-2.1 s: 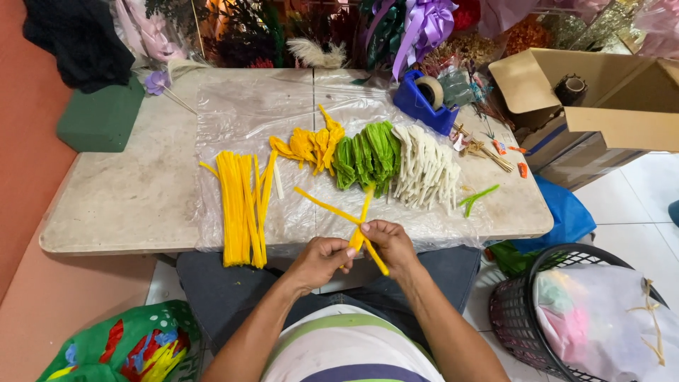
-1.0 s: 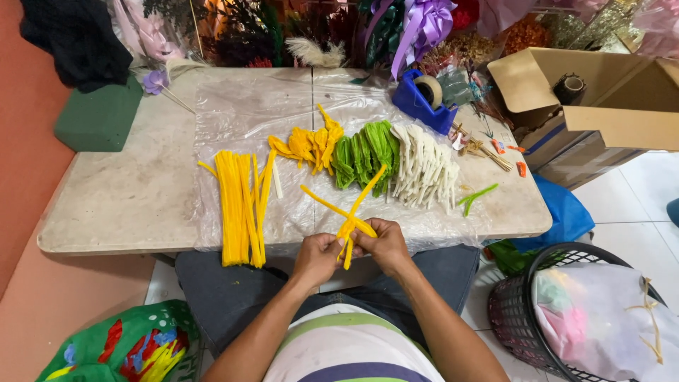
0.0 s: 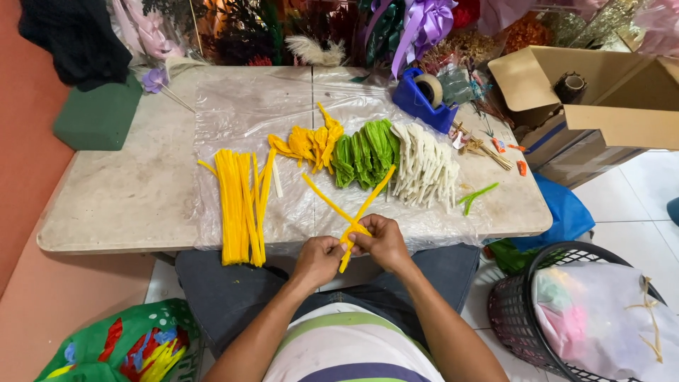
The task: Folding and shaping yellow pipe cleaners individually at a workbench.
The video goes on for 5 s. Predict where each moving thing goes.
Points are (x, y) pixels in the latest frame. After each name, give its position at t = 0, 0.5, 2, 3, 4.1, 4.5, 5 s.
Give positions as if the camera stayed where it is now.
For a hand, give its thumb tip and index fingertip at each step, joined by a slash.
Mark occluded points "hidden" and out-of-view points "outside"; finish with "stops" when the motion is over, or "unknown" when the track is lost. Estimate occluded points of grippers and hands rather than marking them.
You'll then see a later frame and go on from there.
yellow pipe cleaner petal: (351, 232) (351, 232) (350, 227) (338, 211) (339, 210) (336, 224) (339, 210)
left hand: (345, 245)/(345, 248) (352, 248)/(351, 250) (353, 244)/(352, 245) (343, 223)/(346, 227) (347, 224)/(352, 232) (329, 209)/(336, 219) (349, 223)/(347, 236)
right hand: (351, 236)/(354, 229) (350, 233)/(355, 229) (353, 226)/(355, 227) (344, 228)/(344, 228) (347, 232)/(344, 241) (342, 236)/(339, 250) (349, 230)/(344, 244)

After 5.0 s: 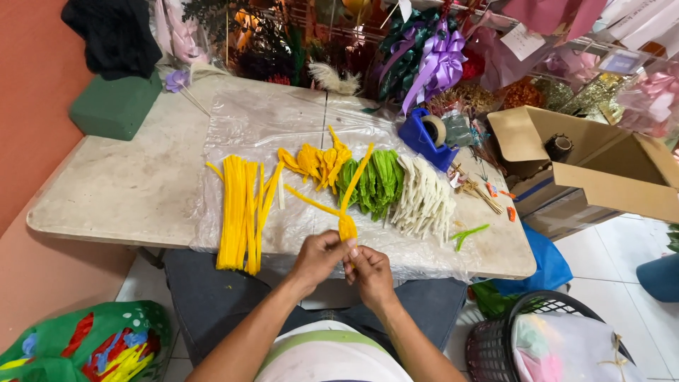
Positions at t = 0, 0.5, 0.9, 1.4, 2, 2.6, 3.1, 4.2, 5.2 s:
yellow pipe cleaner petal: (347, 227) (341, 233) (350, 248) (351, 236) (347, 227) (342, 224) (342, 224) (342, 241) (360, 239)
left hand: (356, 240)/(351, 253) (346, 246)/(338, 259) (345, 260)/(335, 271) (352, 250)/(344, 265) (351, 242)/(346, 256) (348, 234)/(342, 254) (351, 231)/(349, 251) (340, 226)/(342, 235) (348, 223)/(352, 221)
right hand: (352, 248)/(346, 261) (357, 254)/(354, 248) (353, 244)/(354, 240) (367, 237)/(357, 229) (360, 242)/(360, 234) (352, 249)/(352, 246) (347, 251)/(346, 249) (343, 256)/(341, 266) (364, 253)/(359, 264)

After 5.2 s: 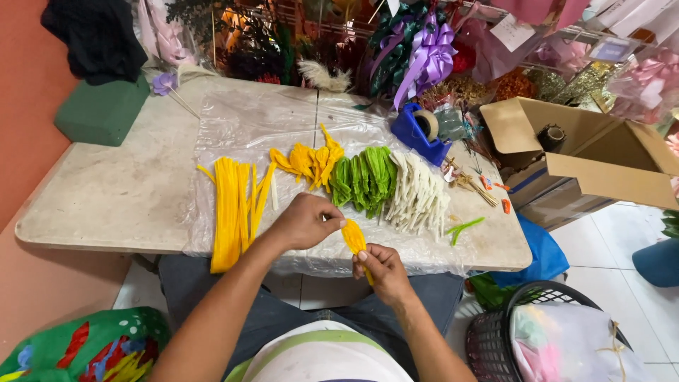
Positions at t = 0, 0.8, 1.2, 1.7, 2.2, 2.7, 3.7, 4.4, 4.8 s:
yellow pipe cleaner petal: (353, 237) (352, 226) (352, 224) (356, 226) (345, 229) (334, 232) (349, 270) (347, 254) (336, 242)
left hand: (340, 221)/(344, 219) (343, 227)/(344, 220) (348, 243)/(347, 230) (348, 241)/(344, 234) (350, 239)/(356, 249) (339, 235)/(340, 249) (344, 268)/(349, 259) (338, 258)/(339, 258) (326, 248)/(329, 246)
right hand: (358, 251)/(353, 262) (355, 243)/(347, 252) (355, 242)/(346, 250) (349, 244)/(340, 254) (345, 244)/(341, 259) (340, 250)/(337, 263) (346, 263)/(350, 278) (351, 257)/(348, 255) (347, 254)/(345, 252)

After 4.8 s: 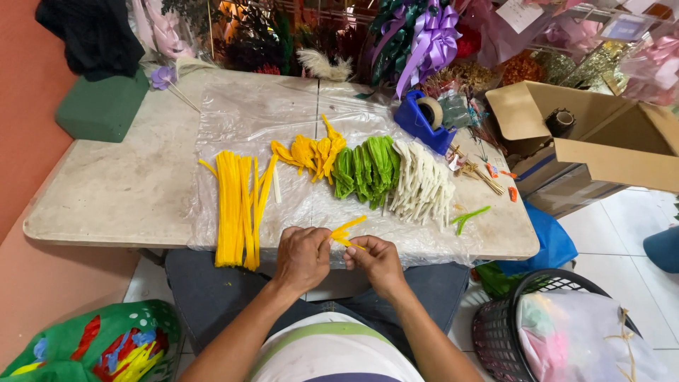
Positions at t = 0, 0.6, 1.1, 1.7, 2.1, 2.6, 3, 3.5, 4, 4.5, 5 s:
yellow pipe cleaner petal: (338, 235) (335, 240) (357, 266) (348, 252) (342, 268) (343, 227) (347, 239) (347, 252) (356, 255) (356, 252) (344, 248)
left hand: (329, 241)/(332, 239) (330, 244)/(335, 243) (350, 269)/(354, 263) (338, 261)/(340, 255) (340, 266)/(347, 264) (349, 244)/(348, 248) (345, 250)/(343, 254) (343, 240)/(353, 246) (355, 269)/(355, 263) (357, 276)/(354, 266) (335, 235)/(337, 242)
right hand: (350, 247)/(348, 245) (337, 254)/(334, 255) (355, 259)/(354, 261) (342, 261)/(344, 260) (343, 261)/(346, 276) (353, 249)/(353, 256) (352, 254)/(348, 249) (359, 236)/(355, 245) (364, 235)/(361, 244) (361, 229)/(358, 239) (340, 258)/(340, 261)

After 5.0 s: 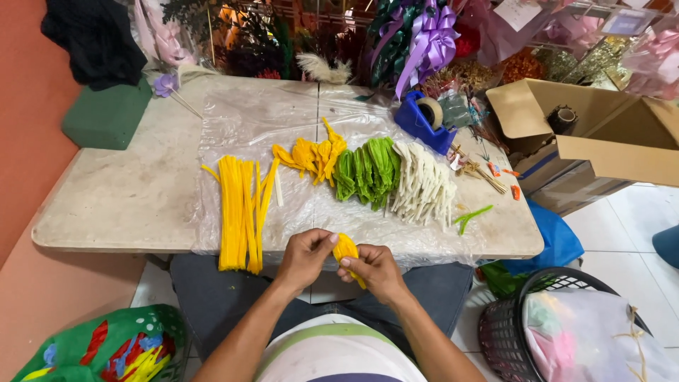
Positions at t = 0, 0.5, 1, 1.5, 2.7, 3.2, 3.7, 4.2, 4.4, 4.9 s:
yellow pipe cleaner petal: (345, 249) (350, 253) (349, 257) (361, 248) (343, 235) (343, 239) (349, 238) (342, 239) (339, 239) (333, 246)
left hand: (336, 236)/(338, 243) (340, 234)/(348, 248) (350, 235)/(347, 247) (355, 226)/(371, 231) (358, 251)/(351, 220) (344, 232)/(345, 220) (344, 221)/(351, 220) (332, 220)/(350, 221) (326, 214)/(348, 218) (334, 224)/(337, 228)
right hand: (341, 259)/(341, 262) (347, 263)/(345, 266) (342, 259)/(343, 268) (361, 250)/(353, 261) (349, 246)/(339, 256) (349, 249)/(341, 257) (345, 248)/(343, 246) (337, 257)/(343, 249) (336, 257)/(345, 248) (337, 264)/(337, 257)

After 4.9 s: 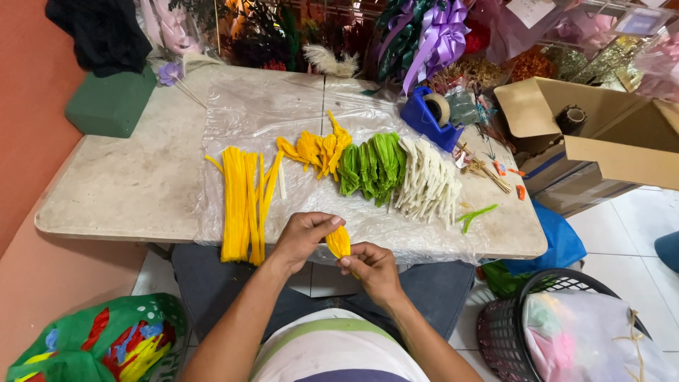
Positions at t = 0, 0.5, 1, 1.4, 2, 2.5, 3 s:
yellow pipe cleaner petal: (338, 241) (345, 227) (343, 231) (337, 218) (351, 242) (354, 247) (326, 172)
left hand: (340, 218)/(342, 222) (357, 234)/(351, 235) (365, 231)/(353, 249) (354, 226)/(346, 237) (354, 248)/(353, 257) (348, 270)/(346, 267) (326, 192)/(320, 201)
right hand: (341, 259)/(341, 252) (346, 250)/(347, 249) (347, 250)/(343, 258) (335, 274)/(331, 264) (360, 231)/(356, 237) (362, 228)/(358, 235) (356, 260)/(353, 262)

